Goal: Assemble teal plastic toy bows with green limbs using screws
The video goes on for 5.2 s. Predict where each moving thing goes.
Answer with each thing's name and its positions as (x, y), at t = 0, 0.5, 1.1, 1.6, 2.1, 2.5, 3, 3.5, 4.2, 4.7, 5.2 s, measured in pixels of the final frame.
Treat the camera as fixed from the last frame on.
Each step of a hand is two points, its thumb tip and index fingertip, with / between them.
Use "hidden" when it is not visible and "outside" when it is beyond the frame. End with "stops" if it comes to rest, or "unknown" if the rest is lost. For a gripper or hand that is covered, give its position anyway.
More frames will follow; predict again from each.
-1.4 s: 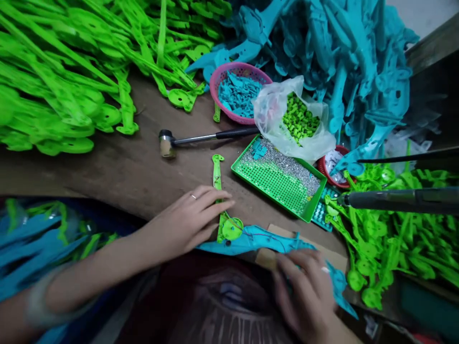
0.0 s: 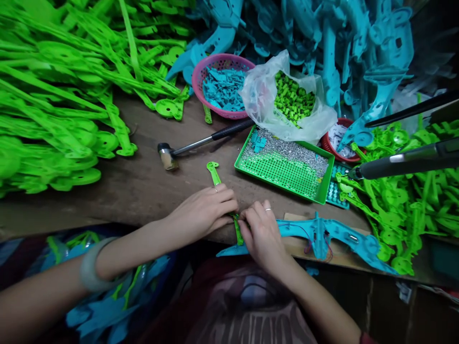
teal toy bow body: (303, 229) (303, 226) (299, 222) (303, 220) (305, 219) (306, 224) (305, 224) (308, 223) (298, 221) (290, 223) (283, 224)
green bow limb half with wire: (224, 199) (220, 199) (223, 201) (223, 201) (222, 200) (223, 200) (223, 200) (223, 199) (227, 199) (231, 203) (236, 200)
left hand: (232, 215)/(229, 217) (229, 216)/(227, 221) (239, 235)/(243, 226) (245, 236)/(245, 226) (249, 236)/(241, 229) (251, 236)/(242, 233) (250, 236)/(242, 232) (249, 235)/(247, 234) (254, 241)/(264, 230) (261, 245)/(270, 232) (263, 238)/(271, 231)
right hand: (243, 219)/(241, 225) (237, 224)/(238, 229) (281, 237)/(280, 226) (279, 235)/(277, 236) (268, 225)/(269, 229) (256, 243)/(254, 242) (258, 244)/(257, 249) (268, 232)/(269, 237) (282, 226)/(277, 230) (290, 229)/(290, 236) (293, 229)/(282, 231)

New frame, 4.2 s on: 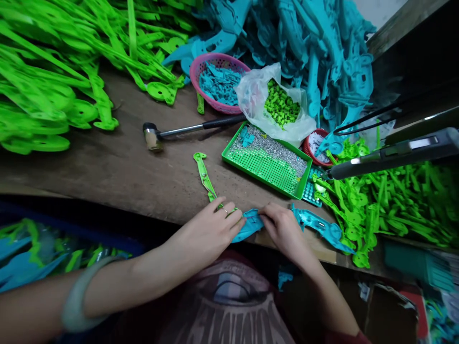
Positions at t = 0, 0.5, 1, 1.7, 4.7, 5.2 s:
teal toy bow body: (276, 218) (269, 219) (263, 221) (267, 221) (284, 207) (284, 207)
green bow limb half with wire: (209, 187) (214, 190) (220, 188) (222, 189) hidden hidden
right hand: (261, 217)/(256, 221) (267, 219)/(267, 226) (270, 220)/(261, 222) (285, 226)/(273, 219) unknown

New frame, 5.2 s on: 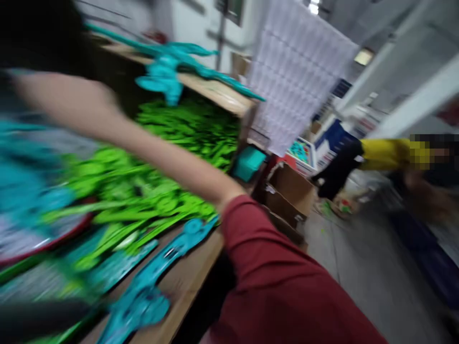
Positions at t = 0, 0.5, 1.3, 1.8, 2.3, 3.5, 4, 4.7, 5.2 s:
teal toy bow body: (140, 296) (140, 296) (159, 296) (163, 292) (161, 297) (157, 276) stops

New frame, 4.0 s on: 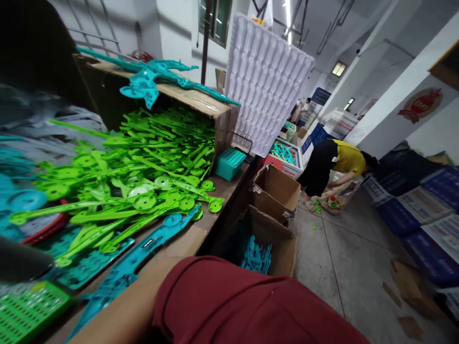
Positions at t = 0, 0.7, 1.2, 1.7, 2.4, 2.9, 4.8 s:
teal toy bow body: (115, 282) (115, 282) (115, 282) (133, 280) (131, 276) (119, 309) (101, 330)

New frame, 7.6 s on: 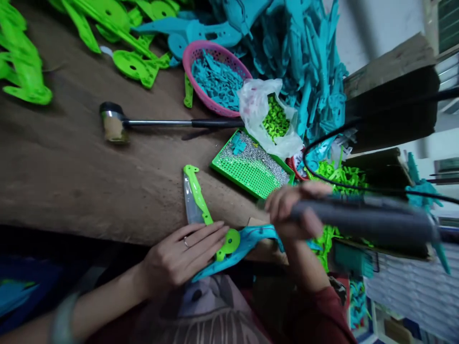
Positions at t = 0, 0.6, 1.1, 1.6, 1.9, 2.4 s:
teal toy bow body: (262, 232) (263, 233) (259, 236) (222, 272) (265, 233) (265, 235)
translucent plastic blade insert: (192, 209) (189, 213) (197, 218) (198, 216) (194, 216) (190, 218)
grey electric screwdriver: (355, 218) (308, 153) (327, 195) (269, 247) (330, 174) (304, 151)
left hand: (210, 252)/(227, 241) (206, 255)/(225, 245) (212, 259)/(226, 252) (203, 263)/(219, 261) (209, 260)/(227, 251) (208, 261)/(227, 249)
right hand: (297, 205)/(280, 206) (283, 148)/(288, 144) (287, 185)/(288, 168) (195, 234)/(201, 222) (280, 172)/(286, 156) (278, 146)/(283, 142)

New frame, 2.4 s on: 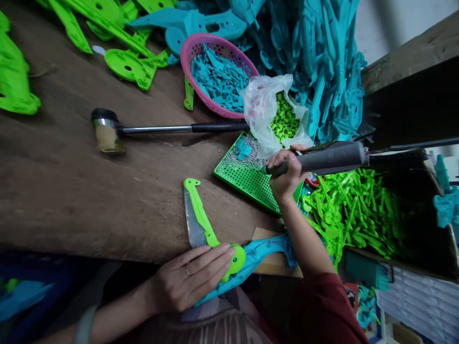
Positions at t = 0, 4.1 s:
green bow limb cover: (208, 227) (226, 234)
grey electric screwdriver: (319, 160) (382, 217)
left hand: (209, 281)/(230, 266) (265, 254)/(269, 243)
right hand: (289, 154)/(295, 149) (285, 246)/(279, 237)

